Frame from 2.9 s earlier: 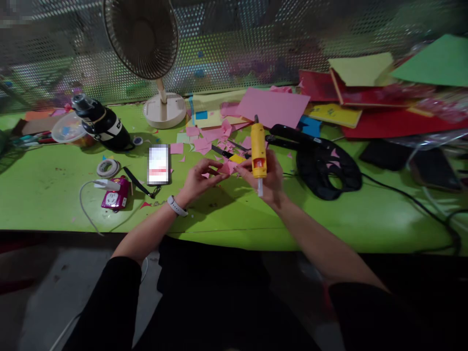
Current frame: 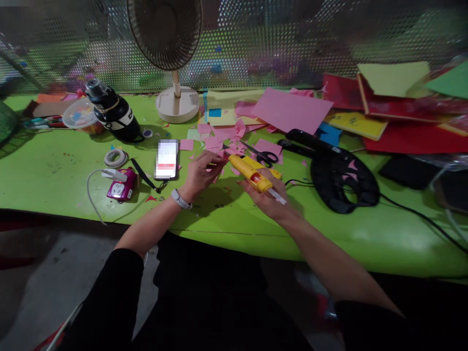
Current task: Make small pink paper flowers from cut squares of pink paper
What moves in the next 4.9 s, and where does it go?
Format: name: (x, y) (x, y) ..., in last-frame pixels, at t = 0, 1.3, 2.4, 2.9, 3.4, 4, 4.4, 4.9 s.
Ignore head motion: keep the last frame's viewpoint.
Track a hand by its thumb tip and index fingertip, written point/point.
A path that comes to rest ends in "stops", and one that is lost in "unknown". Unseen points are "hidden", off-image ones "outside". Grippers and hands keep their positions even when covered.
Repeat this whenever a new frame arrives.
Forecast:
yellow hot glue gun: (252, 173) (251, 173) (262, 174) (373, 197) (328, 187) (333, 200) stops
left hand: (225, 165)/(223, 164) (224, 165)/(222, 164) (222, 160)/(218, 158) (225, 156)/(218, 156) (224, 157)/(218, 155) (221, 155)/(217, 156) (222, 158)/(218, 159) (228, 161)/(222, 162)
right hand: (240, 183)/(251, 182) (240, 183)/(251, 184) (249, 179)/(258, 177) (357, 209)/(375, 200) (318, 199)/(335, 179) (236, 188)/(230, 186) (230, 186)/(228, 188) (233, 186)/(232, 187)

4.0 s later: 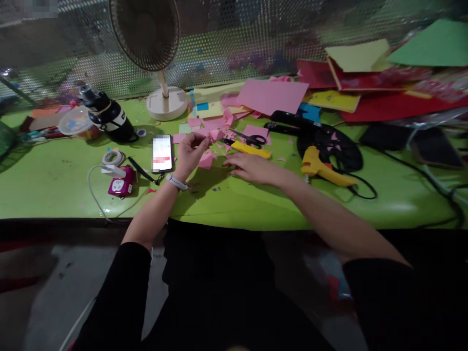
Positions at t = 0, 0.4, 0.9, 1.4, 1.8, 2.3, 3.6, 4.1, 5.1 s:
pink paper flower: (214, 136) (216, 140) (221, 143) (221, 143) (229, 146) (229, 146) (229, 144) (229, 148) (229, 148)
left hand: (211, 140)/(207, 142) (212, 143)/(209, 146) (218, 146)/(213, 148) (218, 147)/(211, 145) (228, 158)/(226, 156) (230, 158)/(228, 158) (228, 158)/(228, 157) (227, 159)/(230, 158) (226, 157)/(226, 147)
right hand: (229, 172)/(224, 171) (224, 171)/(223, 175) (227, 172)/(226, 173) (223, 164)/(225, 162) (228, 149)/(233, 149) (225, 152)/(228, 150) (231, 149)/(230, 147) (231, 158)/(224, 152) (231, 149)/(231, 148)

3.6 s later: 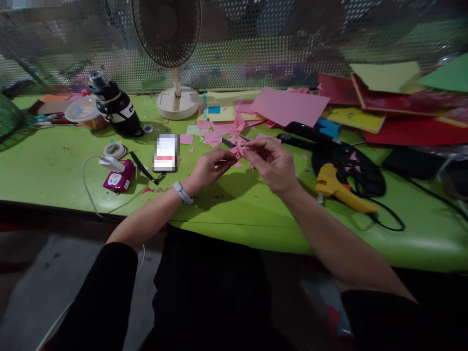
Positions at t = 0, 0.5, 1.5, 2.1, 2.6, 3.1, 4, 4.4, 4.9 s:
left hand: (236, 163)/(236, 162) (236, 164)/(238, 163) (235, 162)/(235, 151) (235, 163)/(234, 159) (236, 163)/(231, 159) (238, 164)/(230, 160) stops
right hand: (241, 154)/(240, 152) (239, 163)/(232, 156) (242, 153)/(241, 153) (245, 153)/(244, 151) (246, 152)/(245, 150) (246, 150)/(245, 152) (243, 153)/(242, 154) (241, 155)/(240, 154) (251, 153)/(253, 148)

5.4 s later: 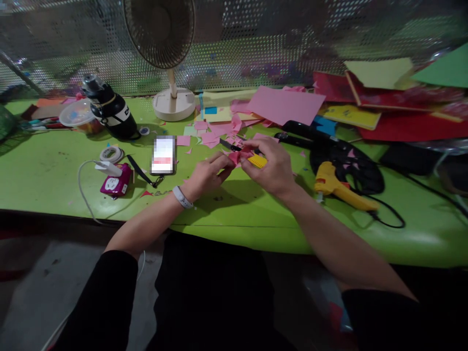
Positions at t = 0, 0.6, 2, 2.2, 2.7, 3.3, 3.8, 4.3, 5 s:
pink paper flower: (239, 157) (234, 147) (230, 156) (234, 158) (261, 141) (263, 141) (237, 136) (217, 129) (217, 129)
left hand: (232, 167)/(232, 168) (229, 160)/(226, 154) (224, 156)/(223, 156) (227, 160)/(227, 157) (217, 150)/(216, 142) (236, 187)/(239, 187) (233, 193)/(240, 191) (236, 194)/(241, 194) (236, 188)/(240, 188)
right hand: (240, 159)/(239, 146) (249, 157)/(246, 152) (240, 159)/(238, 157) (242, 159)/(243, 152) (270, 140)/(270, 133) (275, 142)/(271, 137) (246, 136)/(243, 133) (223, 146)/(222, 147) (256, 121)/(263, 111)

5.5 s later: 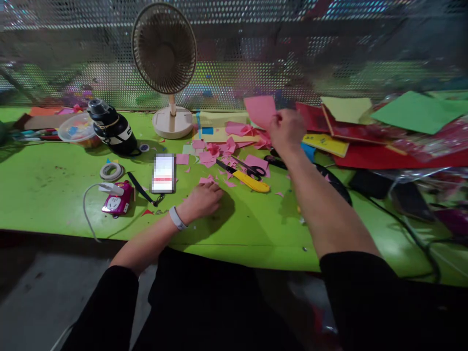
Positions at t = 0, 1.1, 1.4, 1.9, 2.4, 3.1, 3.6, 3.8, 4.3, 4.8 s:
large pink paper sheet: (263, 111) (237, 215) (233, 208) (237, 208) (234, 208) stops
small pink paper square: (206, 181) (201, 166) stops
left hand: (222, 206)/(224, 197) (210, 227)/(218, 222) (208, 214)/(207, 214) (211, 205)/(202, 209) (210, 207)/(192, 209) (205, 200)/(205, 183) (240, 251)/(248, 213) (239, 250)/(245, 214) unknown
right hand: (275, 120)/(272, 119) (223, 233)/(214, 228) (256, 227)/(249, 225) (256, 215)/(255, 213) (260, 214)/(257, 212) (256, 212)/(264, 219) (256, 211)/(261, 215) (257, 211)/(263, 217) (256, 210)/(266, 218) (259, 206)/(268, 214)

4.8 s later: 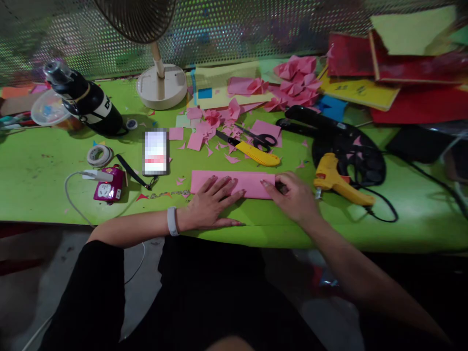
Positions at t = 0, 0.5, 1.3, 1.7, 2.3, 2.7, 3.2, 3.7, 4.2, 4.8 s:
left hand: (237, 227)/(245, 190) (224, 197)/(221, 155) (199, 191)/(202, 181) (239, 241)/(241, 196) (239, 244)/(240, 199) (238, 242)/(239, 199) (238, 242)/(239, 199) (238, 242)/(238, 200) (237, 241)/(237, 202) (233, 243)/(233, 200)
right hand: (263, 182)/(274, 190) (265, 187)/(270, 191) (265, 194)/(271, 200) (269, 191)/(272, 189) (242, 230)/(241, 197) (241, 229)/(238, 197) (241, 228)/(238, 196) (242, 227)/(238, 197) (242, 227)/(237, 198) (247, 228)/(243, 197)

